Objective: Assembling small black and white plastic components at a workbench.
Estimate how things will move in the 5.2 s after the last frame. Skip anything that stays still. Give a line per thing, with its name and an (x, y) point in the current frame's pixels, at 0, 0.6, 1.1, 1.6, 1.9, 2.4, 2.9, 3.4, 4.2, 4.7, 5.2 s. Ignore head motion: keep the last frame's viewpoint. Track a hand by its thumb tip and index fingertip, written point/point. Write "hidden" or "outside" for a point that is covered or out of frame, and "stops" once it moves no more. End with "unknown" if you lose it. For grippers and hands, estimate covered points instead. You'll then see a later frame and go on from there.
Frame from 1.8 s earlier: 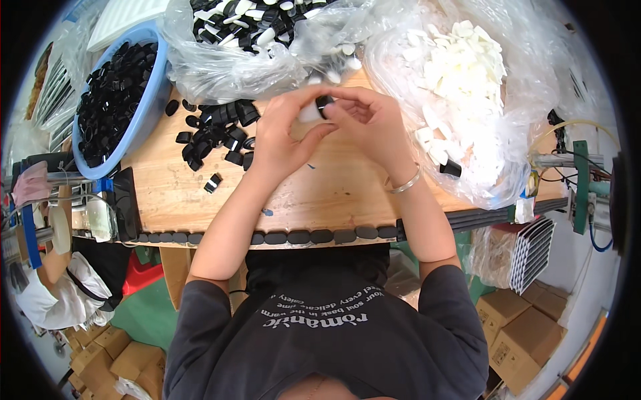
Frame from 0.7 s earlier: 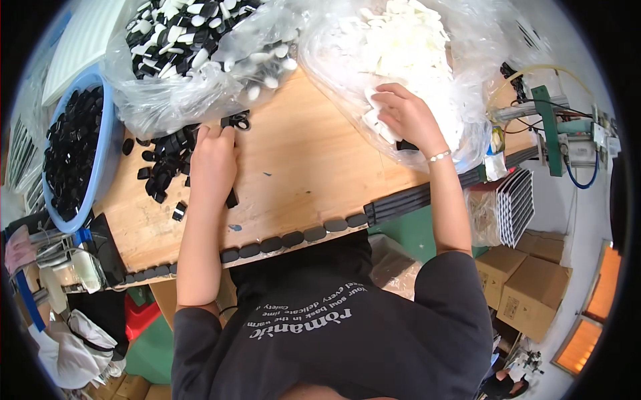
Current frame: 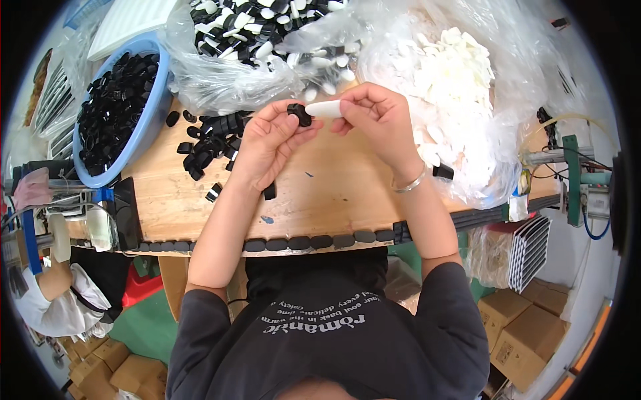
black oval plastic collar: (299, 114) (303, 127) (314, 118) (318, 117) (318, 117) (319, 114) (315, 118) (317, 124) (315, 127) (311, 128) (318, 124)
white tapered insert: (324, 109) (314, 131) (332, 119) (334, 118) (334, 118) (330, 112) (322, 119) (317, 123) (315, 127) (313, 129) (319, 123)
left hand: (294, 116)/(303, 104) (306, 139)/(310, 109) (309, 130)/(305, 109) (304, 125)/(304, 117) (306, 127)/(305, 122) (307, 123)/(306, 123) (308, 126)/(308, 123) (308, 129)/(312, 121) (300, 131)/(305, 122) (300, 131)/(304, 121) (308, 132)/(312, 122)
right hand: (344, 104)/(337, 102) (327, 135)/(320, 126) (323, 126)/(317, 110) (324, 123)/(314, 109) (325, 124)/(312, 112) (322, 122)/(342, 92) (321, 131)/(332, 112) (318, 133)/(328, 116) (321, 135)/(324, 126) (320, 137)/(321, 129) (322, 133)/(325, 123)

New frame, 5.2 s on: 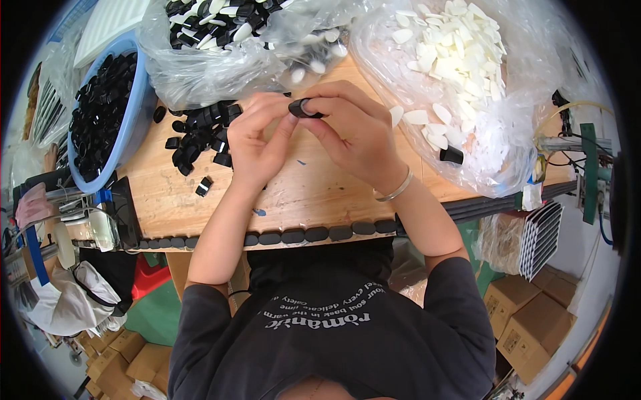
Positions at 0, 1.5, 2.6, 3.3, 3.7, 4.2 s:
black oval plastic collar: (303, 108) (286, 102) (305, 122) (324, 130) (334, 141) (335, 144)
white tapered insert: (304, 107) (286, 102) (305, 121) (324, 130) (333, 141) (335, 144)
left hand: (296, 117)/(298, 106) (292, 113)/(281, 86) (307, 133)/(304, 103) (325, 143)/(324, 115) (334, 155)/(335, 124) (335, 156)/(336, 125)
right hand: (308, 118)/(310, 107) (333, 113)/(338, 98) (473, 144)/(478, 137) (430, 134)/(428, 124) (360, 141)/(351, 115) (352, 137)/(341, 117)

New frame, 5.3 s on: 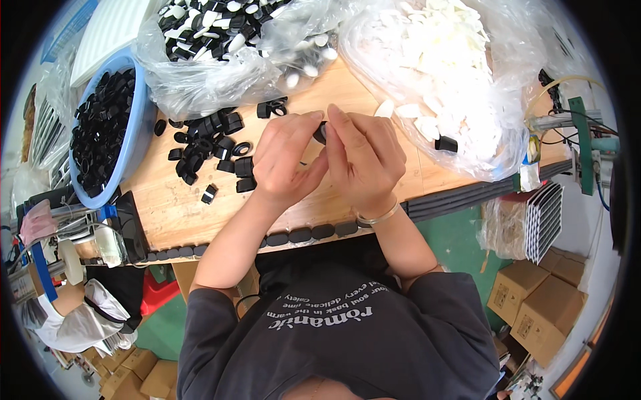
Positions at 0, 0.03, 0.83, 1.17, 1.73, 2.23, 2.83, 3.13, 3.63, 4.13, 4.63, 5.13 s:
black oval plastic collar: (320, 133) (320, 133) (313, 130) (317, 134) (319, 133) (316, 135) (304, 120) (325, 134) (325, 134) (332, 131) stops
white tapered insert: hidden hidden (314, 130) (317, 133) (318, 132) (311, 126) (303, 120) (324, 133) (324, 134) (331, 131) hidden hidden
small white plastic sliver: hidden hidden hidden hidden hidden hidden hidden hidden hidden (460, 97) (336, 132) (335, 126)
left hand: (323, 141)/(316, 114) (322, 141)/(316, 114) (319, 139)/(307, 113) (322, 142)/(310, 117) (319, 142)/(309, 113) (318, 140)/(313, 115) (308, 133)/(300, 104) (325, 145)/(323, 117) stops
right hand: (330, 125)/(331, 104) (329, 126)/(331, 104) (323, 140)/(327, 111) (330, 136)/(333, 128) (329, 139)/(325, 118) (315, 134)/(310, 126) (461, 127)/(460, 122) (476, 144)/(478, 138) (449, 114)/(452, 114) (463, 101)/(465, 95) (345, 133)/(347, 131) (331, 128)/(329, 124)

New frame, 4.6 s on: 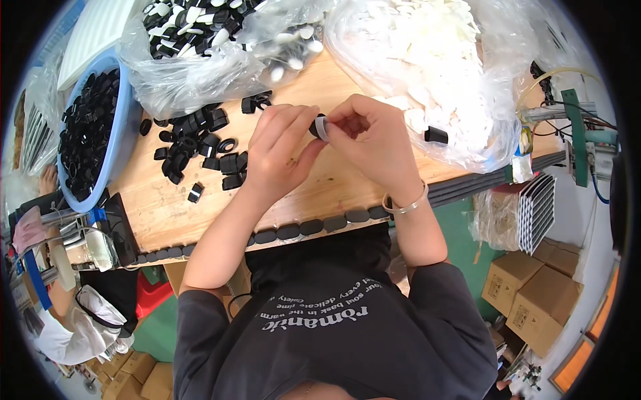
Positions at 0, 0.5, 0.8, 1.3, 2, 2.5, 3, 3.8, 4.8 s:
black oval plastic collar: (319, 127) (316, 126) (311, 127) (327, 94) hidden hidden hidden hidden hidden
black oval plastic collar: hidden hidden hidden hidden hidden (267, 102) (291, 108) (289, 113) (300, 102)
white tapered insert: (371, 104) (371, 104) (371, 104) (371, 104) (371, 104) (371, 104) (337, 83) (306, 115) (317, 100)
left hand: (317, 140)/(316, 110) (313, 137)/(312, 108) (310, 135)/(306, 107) (296, 116)/(293, 103) (275, 116)/(271, 111) (268, 106)/(264, 90) (289, 119)/(287, 89) (295, 124)/(288, 92) (290, 115)/(287, 111)
right hand: (331, 126)/(333, 125) (316, 122)/(314, 118) (308, 122)/(309, 123) (324, 99)/(317, 91) outside (362, 159)/(369, 151) (340, 95)/(333, 83) (309, 122)/(297, 106) (301, 117)/(303, 95)

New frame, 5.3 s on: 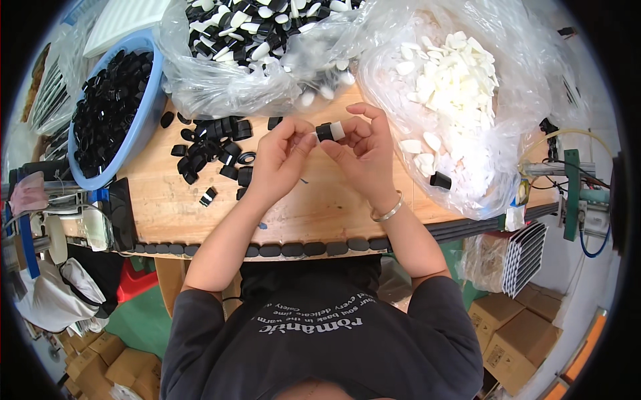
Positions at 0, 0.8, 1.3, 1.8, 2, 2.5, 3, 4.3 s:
white tapered insert: (335, 131) (330, 133) (334, 135) (315, 140) (318, 145) (334, 137) (329, 140) hidden
left hand: (311, 135)/(312, 133) (311, 135)/(311, 120) (315, 142)/(318, 128) (315, 146)/(315, 137) (313, 149)/(312, 143) (311, 145)/(318, 125) (313, 152)/(328, 127) (316, 144)/(325, 125)
right hand: (324, 144)/(346, 109) (321, 145)/(340, 121) (323, 150)/(327, 123) (326, 149)/(328, 126) (325, 156)/(327, 134) (325, 153)/(334, 131) (325, 150)/(333, 132) (328, 152)/(327, 138)

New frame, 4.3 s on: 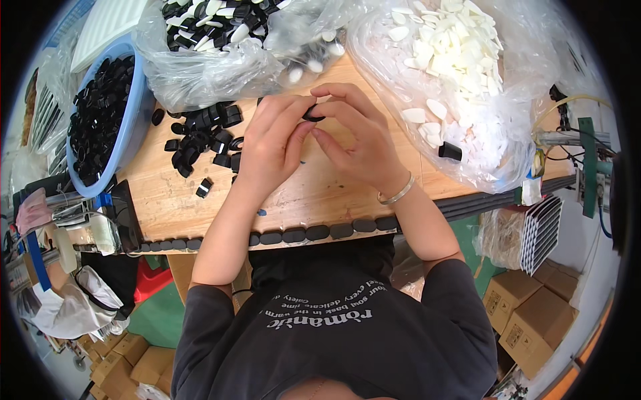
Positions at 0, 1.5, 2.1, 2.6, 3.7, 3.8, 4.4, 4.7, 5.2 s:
black oval plastic collar: (312, 113) (318, 111) (304, 107) (294, 108) (316, 128) (315, 128) (310, 125) (306, 124) (307, 133)
white tapered insert: hidden hidden (305, 106) (293, 108) (315, 128) (314, 128) (310, 125) (305, 123) hidden
small white plastic sliver: hidden hidden hidden hidden (338, 126) (336, 125) (316, 128) (308, 127) hidden
left hand: (307, 122)/(313, 99) (312, 127)/(316, 97) (312, 124)/(300, 86) (304, 128)/(289, 93) (321, 139)/(309, 115) (321, 139)/(307, 115) (309, 133)/(300, 110) (310, 132)/(295, 112) (313, 139)/(299, 117)
right hand: (320, 129)/(317, 113) (317, 126)/(320, 109) (351, 114)/(352, 85) (445, 134)/(445, 126) (341, 134)/(358, 132) (336, 133)/(354, 131) (319, 136)/(329, 133) (306, 154)/(314, 137) (313, 138)/(306, 123)

